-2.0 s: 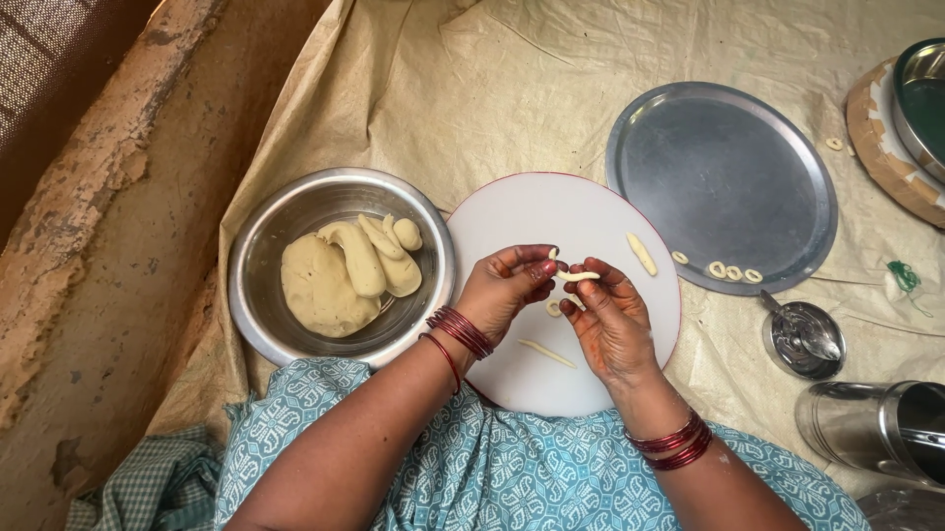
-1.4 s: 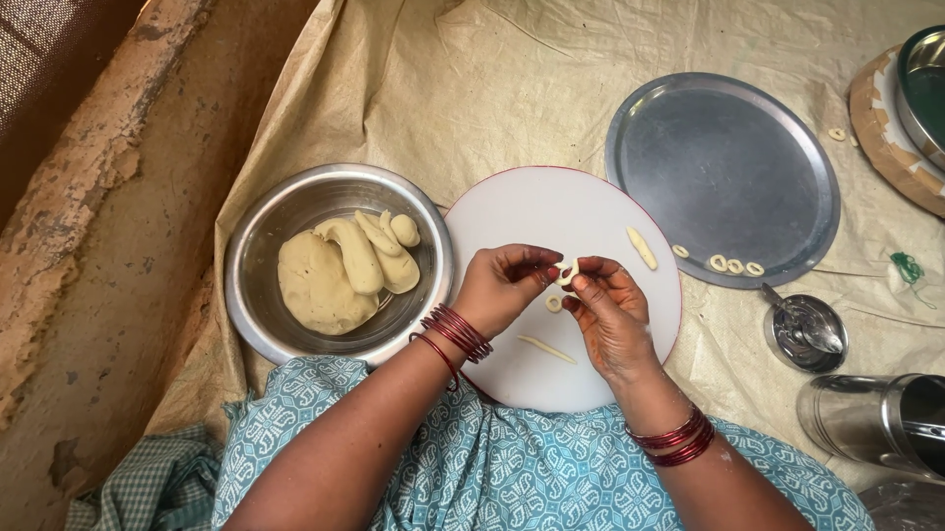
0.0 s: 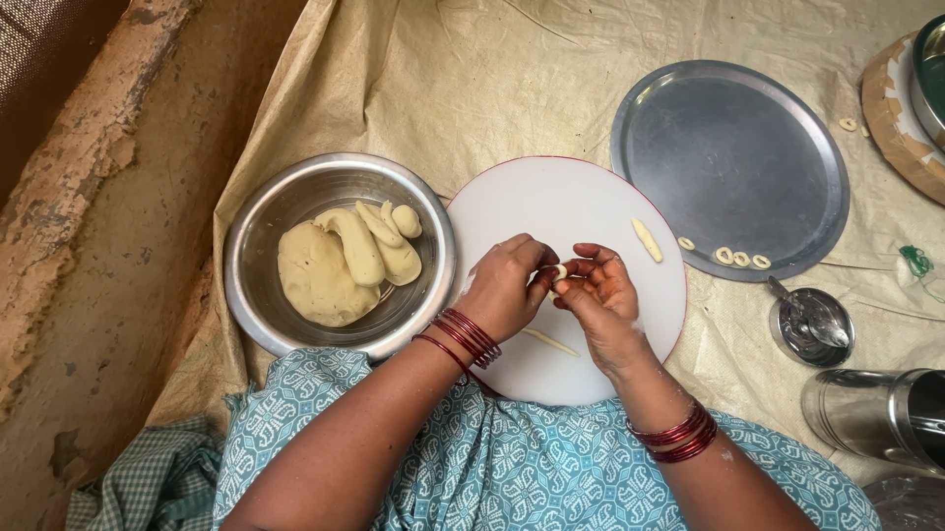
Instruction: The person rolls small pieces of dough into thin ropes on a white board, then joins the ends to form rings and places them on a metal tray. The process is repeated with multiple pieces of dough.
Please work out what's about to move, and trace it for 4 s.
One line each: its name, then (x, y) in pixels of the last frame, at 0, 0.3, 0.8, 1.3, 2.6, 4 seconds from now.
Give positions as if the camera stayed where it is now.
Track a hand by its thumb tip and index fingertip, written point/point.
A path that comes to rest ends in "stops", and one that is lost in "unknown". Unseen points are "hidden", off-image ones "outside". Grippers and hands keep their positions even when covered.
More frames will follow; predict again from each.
short dough rope / ring: (560, 273) (563, 267) (559, 271) (560, 270) (565, 269) (600, 285)
left hand: (549, 275)/(549, 265) (548, 253)/(554, 239) (556, 284)/(553, 272) (551, 270)/(554, 272) (545, 264)/(537, 244) (533, 278)/(525, 263)
right hand: (562, 284)/(574, 250) (571, 275)/(588, 243) (565, 280)/(586, 244) (569, 280)/(586, 242) (574, 273)/(593, 238) (551, 354)/(561, 339)

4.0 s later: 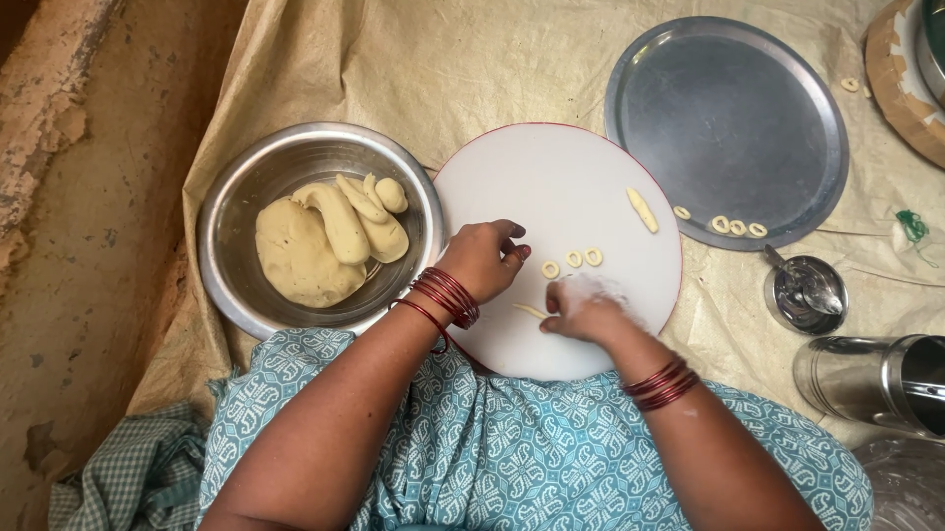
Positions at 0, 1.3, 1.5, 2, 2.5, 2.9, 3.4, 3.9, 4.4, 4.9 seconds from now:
long thin dough rope / ring: (532, 311) (535, 265) (529, 258) (534, 261) (531, 258) (514, 274) (522, 251) (533, 262) (536, 249) (554, 236)
small dough scrap: hidden hidden hidden hidden hidden (544, 251) (524, 326) stops
left hand: (525, 251)/(517, 236) (523, 269)/(523, 257) (522, 266)/(519, 254) (526, 267)/(526, 270) (529, 265)/(530, 269) (531, 255)/(531, 262) (518, 221)/(518, 232) (529, 233)/(528, 244) (525, 222)/(533, 225) (535, 231)/(540, 216)
right hand: (544, 327)/(554, 312) (550, 251)/(542, 254) (544, 267)/(540, 254) (544, 269)/(540, 251) (541, 269)/(534, 251) (554, 251)/(548, 244) (535, 273)/(534, 263) (535, 268)/(531, 253) (538, 265)/(536, 249) (561, 243)/(566, 222)

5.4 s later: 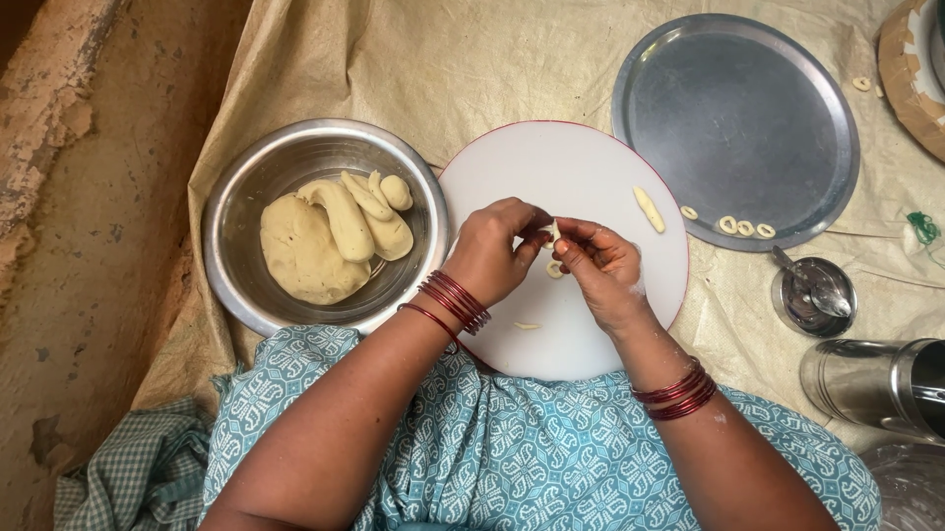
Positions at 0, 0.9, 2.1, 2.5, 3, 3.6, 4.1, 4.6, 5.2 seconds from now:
long thin dough rope / ring: (552, 236) (554, 235) (550, 240) (546, 241) (551, 237) (571, 261) (588, 282) stops
thick dough piece: (648, 208) (648, 208) (648, 208) (648, 208) (648, 208) (648, 208) (648, 208) (648, 208) (590, 205)
small dough scrap: (527, 326) (527, 326) (527, 326) (527, 326) (527, 326) (527, 326) (527, 326) (520, 288) (512, 242)
left hand: (539, 235)/(546, 220) (539, 233)/(542, 223) (537, 225)/(540, 236) (541, 245)/(541, 243) (523, 228)/(528, 213) (520, 225)/(523, 209) (523, 229)/(525, 212) (519, 334)/(526, 308) (514, 256)/(506, 235)
right hand: (560, 245)/(556, 224) (557, 246)/(569, 205) (561, 246)/(572, 205) (564, 240)/(569, 207) (559, 241)/(573, 207) (617, 261)/(620, 230) (625, 258)/(626, 244) (674, 234)/(697, 222) (589, 215)/(596, 200)

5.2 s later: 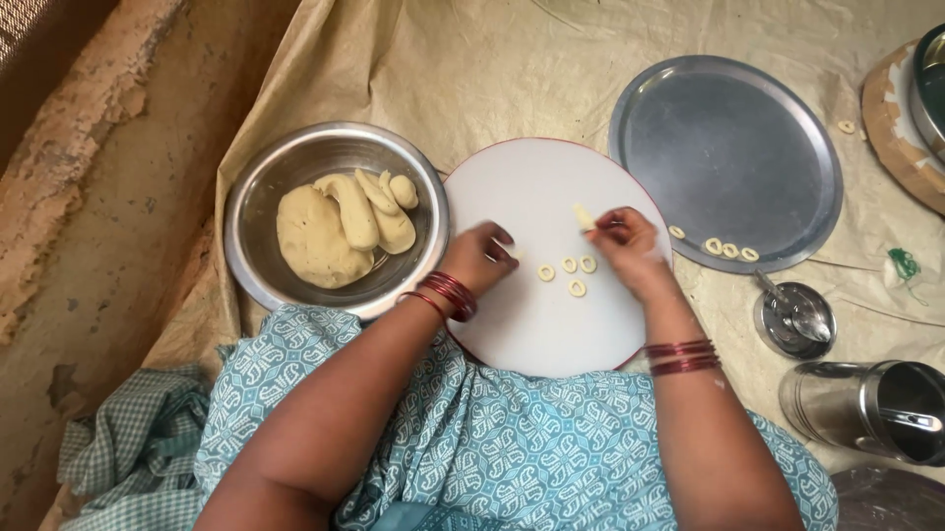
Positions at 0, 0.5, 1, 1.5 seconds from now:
thick dough piece: (585, 220) (534, 249) (537, 256) (514, 306)
small dough scrap: (509, 249) (516, 246) (520, 241) (495, 204)
left hand: (512, 267)/(505, 247) (526, 267)/(522, 241) (531, 262)/(522, 246) (509, 224)/(498, 202)
right hand: (585, 232)/(593, 220) (545, 266)/(536, 249) (550, 271)/(541, 256) (524, 313)/(518, 305)

